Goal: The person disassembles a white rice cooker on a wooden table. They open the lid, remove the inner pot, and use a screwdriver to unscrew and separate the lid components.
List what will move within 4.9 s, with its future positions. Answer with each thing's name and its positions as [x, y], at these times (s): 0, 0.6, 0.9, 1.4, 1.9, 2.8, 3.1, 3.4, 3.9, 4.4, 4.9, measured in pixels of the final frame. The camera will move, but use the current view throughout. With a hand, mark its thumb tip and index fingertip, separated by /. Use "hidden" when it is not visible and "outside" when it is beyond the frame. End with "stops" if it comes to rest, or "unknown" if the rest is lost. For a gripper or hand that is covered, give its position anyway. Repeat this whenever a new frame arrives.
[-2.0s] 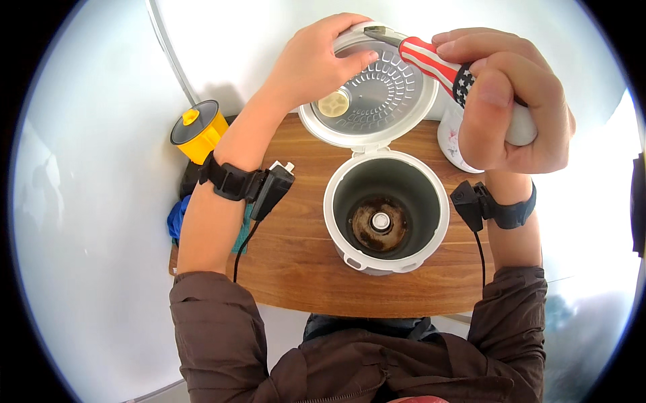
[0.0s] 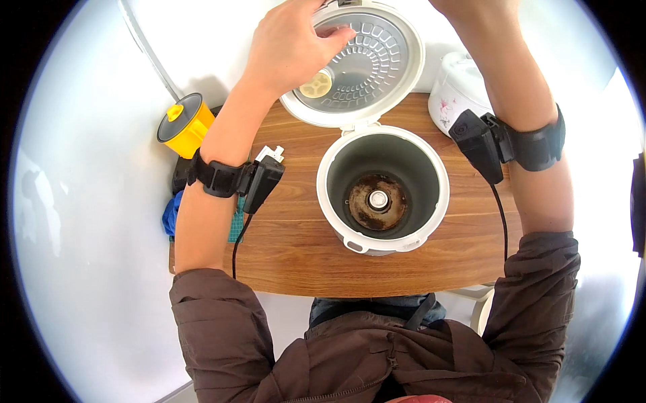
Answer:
stars-and-stripes screwdriver: hidden hidden outside outside outside outside outside outside [531, 9] [505, 178] [489, 136]
white plastic outer lid: [353, 62] [330, 65] [314, 59] [303, 79] [316, 87] [323, 91] [333, 95] [339, 99] [349, 107] [381, 141] [374, 116]
metal inner lid: [355, 65] [331, 66] [314, 60] [308, 80] [323, 91] [341, 103] [350, 110] [352, 115] [356, 124] [378, 185] [375, 145]
left hand: [348, 28]/outside [343, 131]/[337, 103] [355, 146]/[373, 114] [358, 144]/[371, 113] [356, 147]/[369, 114] [351, 146]/[365, 112] [352, 146]/[371, 112] [357, 143]/[368, 111] [363, 136]/[362, 104] [361, 139]/[367, 104] [359, 146]/[358, 98]

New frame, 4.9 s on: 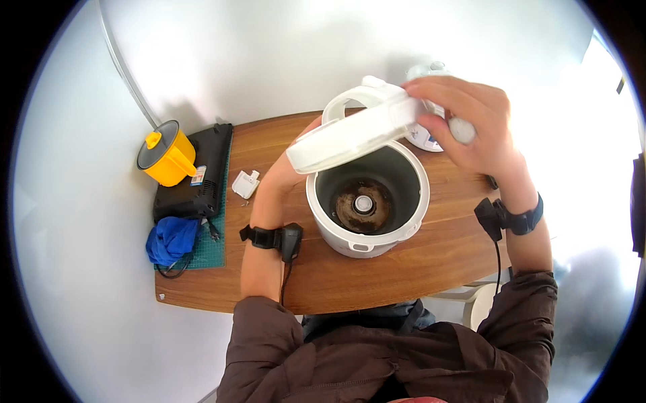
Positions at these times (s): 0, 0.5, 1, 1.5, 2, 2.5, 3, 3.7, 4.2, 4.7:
stars-and-stripes screwdriver: [460, 129] [405, 42] [436, 60] [440, 62] [470, 116] [484, 210] [470, 225] [418, 257] stops
white plastic outer lid: [355, 123] [336, 81] [324, 88] [323, 95] [326, 76] [325, 90] [297, 92] [322, 111] [259, 118] [278, 129]
metal inner lid: [358, 149] [344, 95] [331, 101] [333, 111] [339, 133] [379, 173] [371, 188] stops
left hand: [341, 157]/[336, 114] [320, 59]/[330, 44] [305, 48]/[322, 40] [309, 51]/[326, 45] [293, 42]/[300, 35] [290, 58]/[296, 40] [235, 58]/[261, 53] [322, 63]/[331, 46] [221, 108]/[217, 100] [243, 144]/[238, 138]
right hand: [416, 118]/[412, 96] [370, 44]/[365, 30] [341, 68]/[345, 60] [333, 72]/[337, 51] [372, 112]/[380, 113] [413, 209]/[408, 205] [396, 244]/[400, 229] [394, 248]/[396, 231] stops

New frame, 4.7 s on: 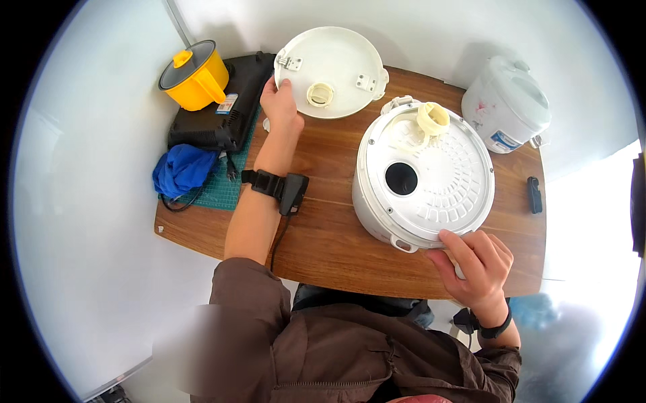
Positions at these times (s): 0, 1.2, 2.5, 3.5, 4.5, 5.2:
stars-and-stripes screwdriver: [460, 270] [485, 122] [429, 170] [411, 162] [404, 162] [403, 164]
white rice cooker body: [418, 191] [429, 98] [422, 135] [422, 135] hidden hidden
white plastic outer lid: [330, 73] [396, 200] [389, 220] stops
metal inner lid: [427, 173] [439, 78] hidden hidden hidden hidden
left hand: [286, 80]/[282, 73] [373, 130]/[382, 109] [377, 188]/[388, 163] [372, 185]/[388, 163] [360, 185]/[384, 164] [360, 185]/[383, 165]
right hand: [433, 251]/[444, 234] [468, 114]/[476, 92] [471, 139]/[449, 119] [410, 165]/[431, 118] [411, 159]/[423, 116] [410, 160]/[418, 120]

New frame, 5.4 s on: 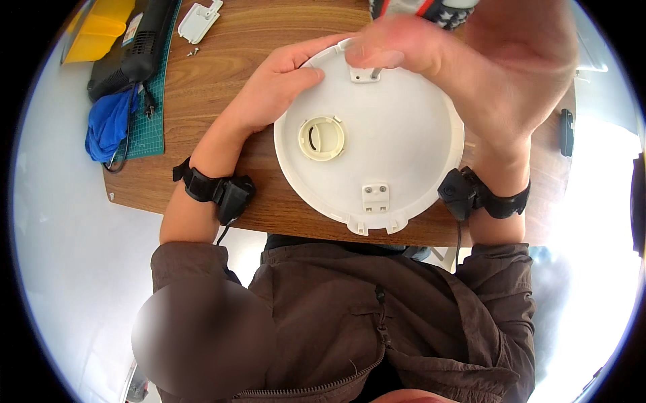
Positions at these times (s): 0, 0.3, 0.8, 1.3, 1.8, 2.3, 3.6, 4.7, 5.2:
stars-and-stripes screwdriver: [414, 8] [395, 19] [384, 29] [390, 23] [384, 28] [395, 10] outside [552, 68] [552, 91]
white plastic outer lid: [369, 133] [369, 133] [370, 132] [370, 133] [369, 133] [367, 132] [371, 145] [406, 145] [406, 145]
small metal screw: [374, 78] [373, 76] [374, 76] [374, 76] [374, 74] [372, 71] [355, 74] [214, 57] [225, 58]
left hand: [320, 80]/[358, 46] [320, 81]/[359, 45] [319, 81]/[359, 47] [320, 81]/[359, 46] [320, 80]/[358, 46] [323, 80]/[356, 43] [352, 84]/[361, 56] [214, 65]/[211, 59] [310, 132]/[300, 93]
right hand: [410, 19]/outside [419, 21]/outside [425, 15]/outside [425, 15]/outside [421, 3]/outside unknown

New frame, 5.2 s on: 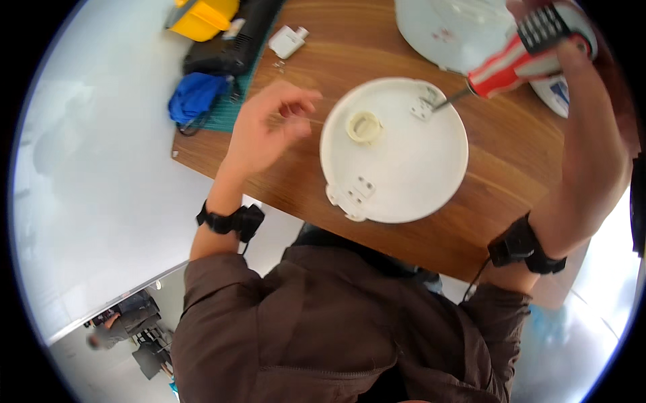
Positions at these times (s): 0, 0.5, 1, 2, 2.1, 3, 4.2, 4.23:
stars-and-stripes screwdriver: [515, 60] [398, 105] [383, 96] [333, 157] [348, 157] [414, 177] [435, 164] [436, 164]
white plastic outer lid: [394, 149] [395, 128] [409, 118] [416, 117] [412, 115] [419, 117] stops
small metal screw: [368, 185] [368, 185] [385, 149] hidden hidden [396, 151] [381, 142] [380, 141]
left hand: [315, 131]/[314, 100] [350, 192]/[370, 154] [374, 185]/[398, 141] [376, 131]/[389, 109] [368, 99]/[366, 65] [373, 102]/[374, 75] stops

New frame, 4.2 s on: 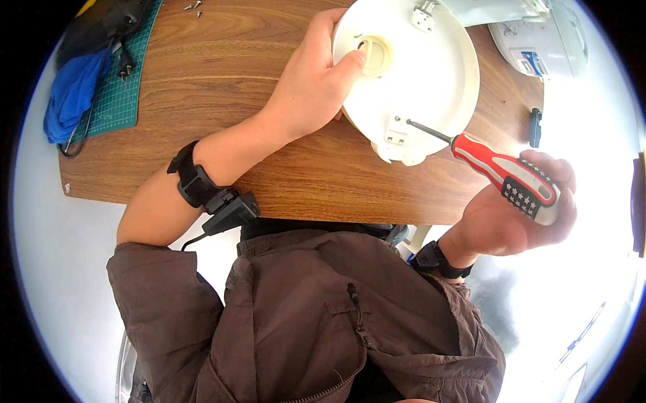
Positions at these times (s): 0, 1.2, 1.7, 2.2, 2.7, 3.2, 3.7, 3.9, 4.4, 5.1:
stars-and-stripes screwdriver: [493, 166] [504, 151] [513, 147] [482, 126] [445, 123] [465, 119] outside outside outside [480, 150]
white plastic outer lid: [406, 79] [409, 73] [409, 72] [410, 69] [411, 70] [412, 69] [404, 95] [403, 96] [416, 69] [412, 72]
small metal screw: [408, 122] [413, 119] [416, 116] [415, 116] [415, 117] [428, 102] [195, 13] [201, 15] [218, 9] [218, 9]
left hand: [361, 54]/[355, 20] [363, 51]/[354, 26] [364, 48]/[352, 23] [361, 47]/[349, 23] [370, 46]/[360, 22] [370, 47]/[361, 21] [375, 53]/[356, 22] [378, 54]/[358, 29] [375, 45]/[361, 22] [368, 47]/[358, 22]
right hand: [536, 222]/[587, 198] [548, 200]/[596, 174] [558, 190]/[599, 173] [450, 117]/[465, 108] [422, 121]/[430, 109] [438, 104]/[438, 91] [213, 2]/outside [214, 5]/outside unknown

